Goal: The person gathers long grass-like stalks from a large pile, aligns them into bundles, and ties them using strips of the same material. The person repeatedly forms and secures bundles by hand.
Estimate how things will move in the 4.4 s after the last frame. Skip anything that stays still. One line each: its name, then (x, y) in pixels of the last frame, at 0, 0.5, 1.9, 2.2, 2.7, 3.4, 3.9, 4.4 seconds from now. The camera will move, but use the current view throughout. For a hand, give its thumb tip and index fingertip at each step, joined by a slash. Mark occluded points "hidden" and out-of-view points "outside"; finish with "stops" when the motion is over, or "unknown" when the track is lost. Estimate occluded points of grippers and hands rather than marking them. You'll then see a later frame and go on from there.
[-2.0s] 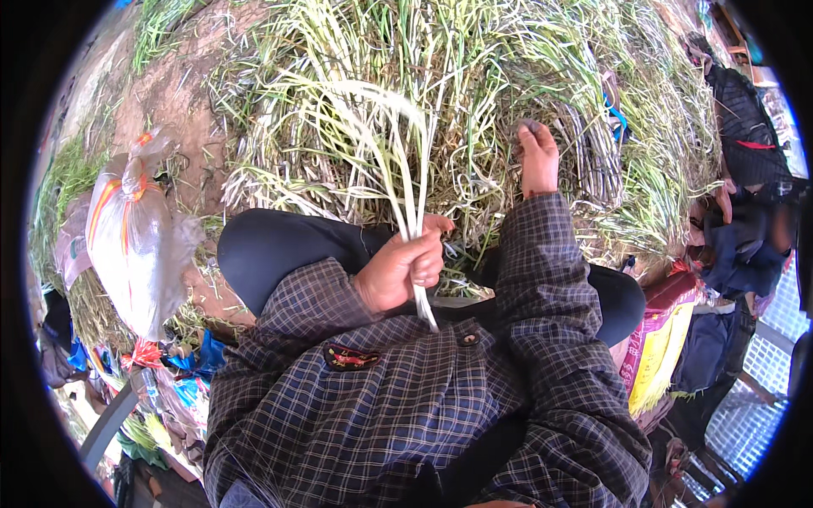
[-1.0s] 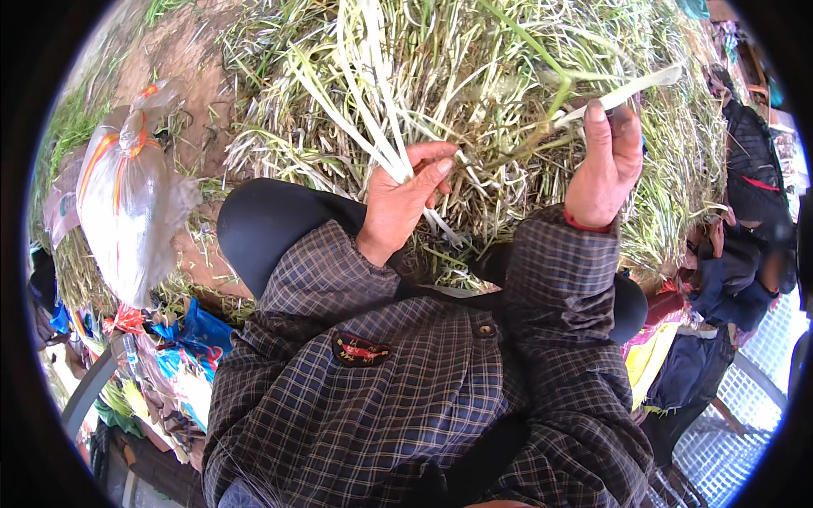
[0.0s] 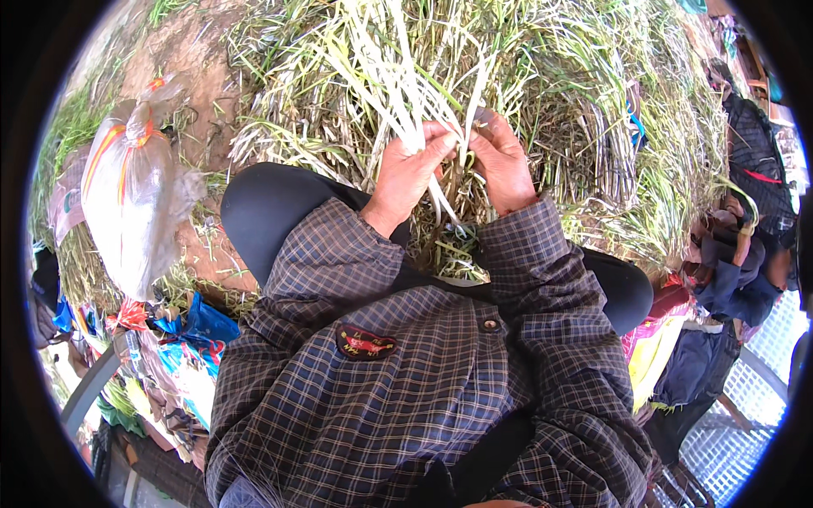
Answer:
bundle of pale peeled stalks: (404, 121) (352, 124) (381, 124) (349, 124) (263, 116) (373, 120) (332, 129) (355, 151)
long grass-like stalk: (445, 112) (422, 119) (430, 115) (429, 122) (356, 94) (423, 143) hidden hidden
left hand: (455, 141)/(458, 138) (402, 111)/(404, 112) (433, 133)/(436, 116) (395, 109)/(397, 103) (240, 88)/(249, 80) (403, 112)/(420, 102) (365, 118)/(379, 113) (395, 149)/(417, 146)
right hand: (468, 131)/(467, 111) (521, 165)/(524, 156) (449, 158)/(454, 153) (493, 168)/(496, 165) (534, 182)/(541, 172) (456, 186)/(453, 184) (636, 182)/(638, 178) (449, 131)/(458, 120)

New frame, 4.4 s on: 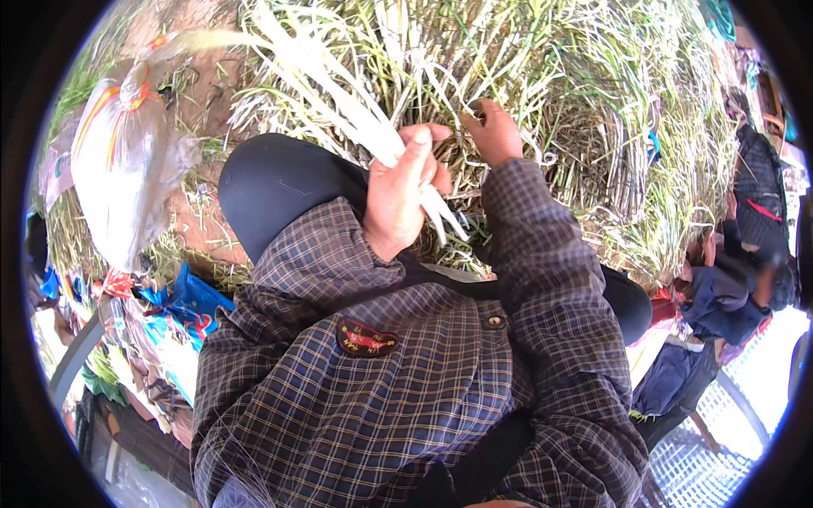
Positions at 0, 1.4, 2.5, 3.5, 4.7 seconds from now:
bundle of pale peeled stalks: (375, 133) (348, 118) (340, 114) (314, 114) (428, 152)
long grass-like stalk: hidden (416, 112) (418, 110) (442, 108) hidden
left hand: (420, 137)/(443, 136) (397, 99)/(411, 97) (385, 92)/(406, 82) (334, 90)/(354, 84) (468, 177)/(483, 176)
right hand: (469, 119)/(479, 109) (523, 160)/(533, 151) (569, 162)/(572, 163) (659, 199)/(654, 194) (503, 140)/(501, 137)

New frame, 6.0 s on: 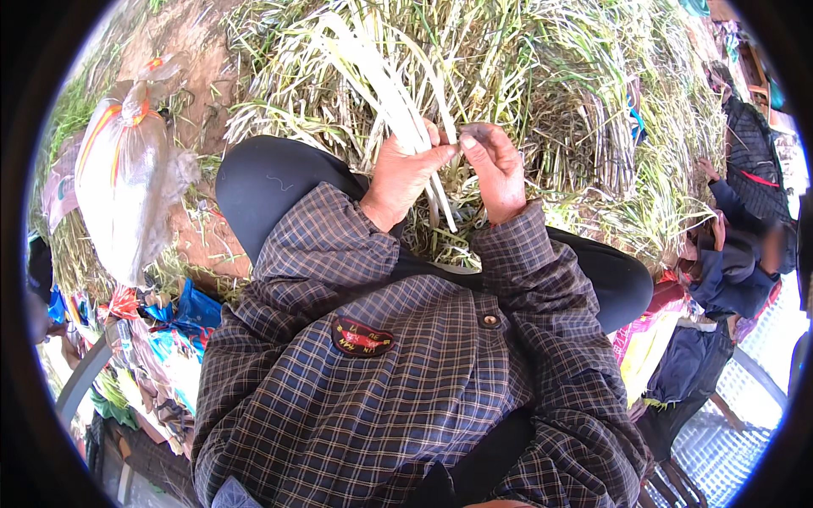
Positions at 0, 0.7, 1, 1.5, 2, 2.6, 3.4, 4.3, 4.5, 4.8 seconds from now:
bundle of pale peeled stalks: (400, 117) (323, 99) (298, 94) (359, 100) (308, 97) (328, 97) (416, 140) (369, 118) (371, 107) (390, 94)
long grass-like stalk: (438, 91) (384, 95) (364, 88) (402, 93) (437, 108) (393, 99) hidden hidden hidden hidden
long grass-like stalk: hidden hidden hidden hidden hidden hidden hidden (482, 72) (466, 91) (434, 109)
left hand: (450, 150)/(438, 138) (370, 85)/(356, 89) (345, 79)/(333, 79) (414, 115)/(403, 107) (348, 83)/(337, 84) (377, 87)/(369, 94) (453, 186)/(465, 198) (418, 129)/(425, 115) (415, 109)/(418, 93) (432, 111)/(436, 109)
right hand: (462, 143)/(463, 137) (466, 231)/(471, 224) (472, 213)/(480, 206) (437, 156)/(438, 151) (631, 158)/(630, 164) (447, 170)/(445, 165) (437, 96)/(434, 91) (504, 119)/(497, 112) (487, 151)/(482, 136) (461, 180)/(459, 161)

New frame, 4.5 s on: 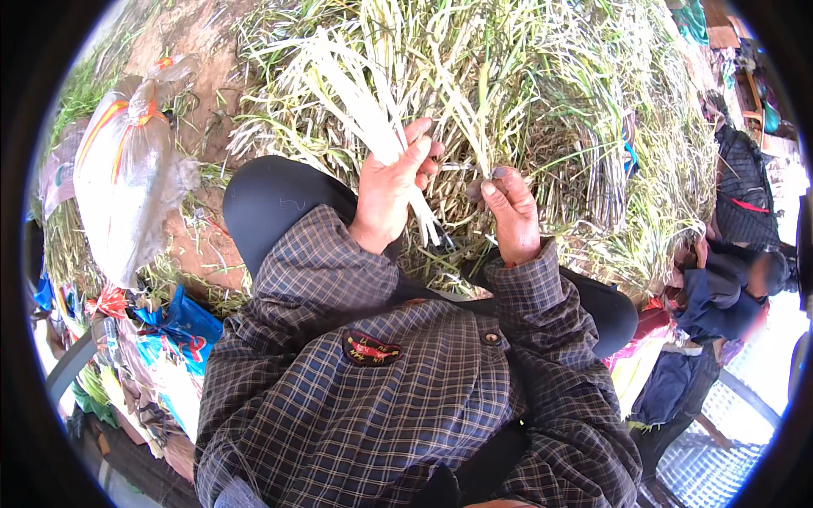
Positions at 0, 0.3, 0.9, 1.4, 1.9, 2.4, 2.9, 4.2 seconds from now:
bundle of pale peeled stalks: (381, 137) (400, 125) (322, 130) (387, 137) (274, 128) (312, 125) (367, 133) (342, 162)
long grass-like stalk: (473, 127) (441, 143) (455, 138) (426, 142) (374, 104) (391, 127) (409, 150) hidden
left hand: (425, 143)/(427, 127) (439, 146)/(442, 142) (363, 116)/(364, 116) (426, 144)/(434, 136) (238, 99)/(250, 87) (316, 84)/(324, 70) (402, 136)/(415, 134) (394, 165)/(408, 150)
right hand: (488, 187)/(485, 172) (461, 213)/(461, 196) (626, 194)/(616, 191) (476, 157)/(466, 161) (609, 202)/(595, 200) (449, 188)/(442, 192) (454, 188)/(454, 169) (648, 114)/(635, 113)

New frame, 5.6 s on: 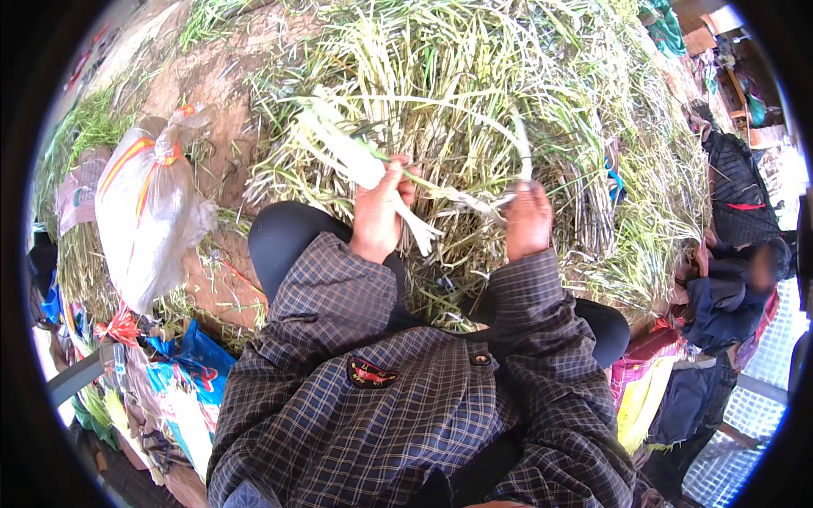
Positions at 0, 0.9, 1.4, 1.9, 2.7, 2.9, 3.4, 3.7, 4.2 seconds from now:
bundle of pale peeled stalks: (362, 168) (391, 162) (374, 164) (305, 166) (344, 173) (331, 180) (332, 179) (339, 179) (341, 183)
long grass-like stalk: (438, 190) (429, 163) (427, 179) (405, 145) hidden hidden hidden hidden hidden
left hand: (390, 164)/(402, 161) (434, 196)/(428, 192) (418, 181)/(417, 171) (337, 147)/(331, 132) (385, 164)/(384, 148) (358, 162)/(361, 149) (363, 162)/(369, 153) (367, 163)/(373, 155) (369, 168)/(372, 160)
right hand: (526, 188)/(525, 185) (465, 212)/(466, 205) (453, 218)/(459, 215) (534, 202)/(536, 203) (556, 168)/(544, 164) (537, 162)/(522, 160) (461, 209)/(464, 207) (465, 162)/(475, 151) (460, 182)/(465, 175)

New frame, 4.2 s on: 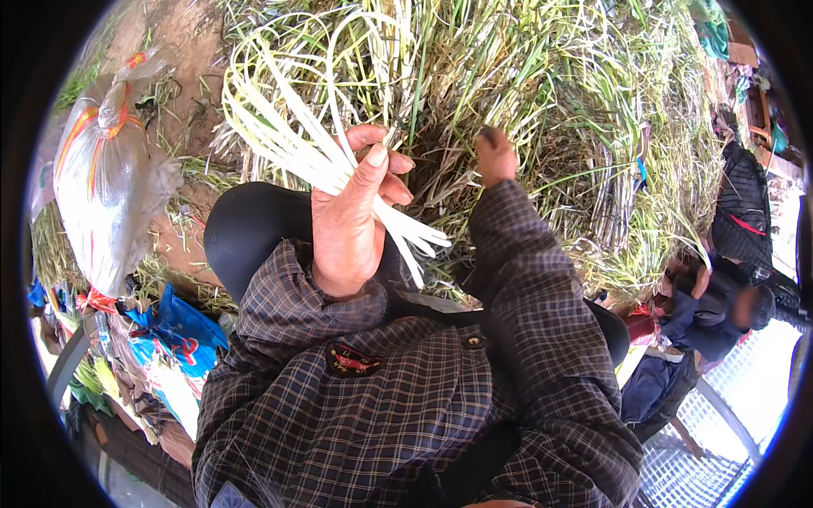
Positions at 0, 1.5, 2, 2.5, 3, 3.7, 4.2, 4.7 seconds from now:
bundle of pale peeled stalks: (330, 171) (397, 178) (405, 156) (337, 140) (405, 153) (317, 134) (381, 160) (442, 184)
long grass-like stalk: hidden (485, 172) (469, 155) (450, 134) (464, 165) (436, 129) (428, 171) hidden
left hand: (374, 153)/(379, 134) (458, 196)/(458, 183) (463, 177)/(454, 165) (396, 127)/(394, 121) (460, 175)/(455, 160) (375, 115)/(370, 111) (428, 164)/(424, 162) (456, 210)/(464, 199)
right hand: (477, 142)/(482, 132) (561, 174)/(561, 165) (496, 198)/(502, 192) (604, 189)/(602, 189) (467, 198)/(470, 192) (480, 202)/(473, 201) (448, 229)/(447, 229) (513, 197)/(513, 191)

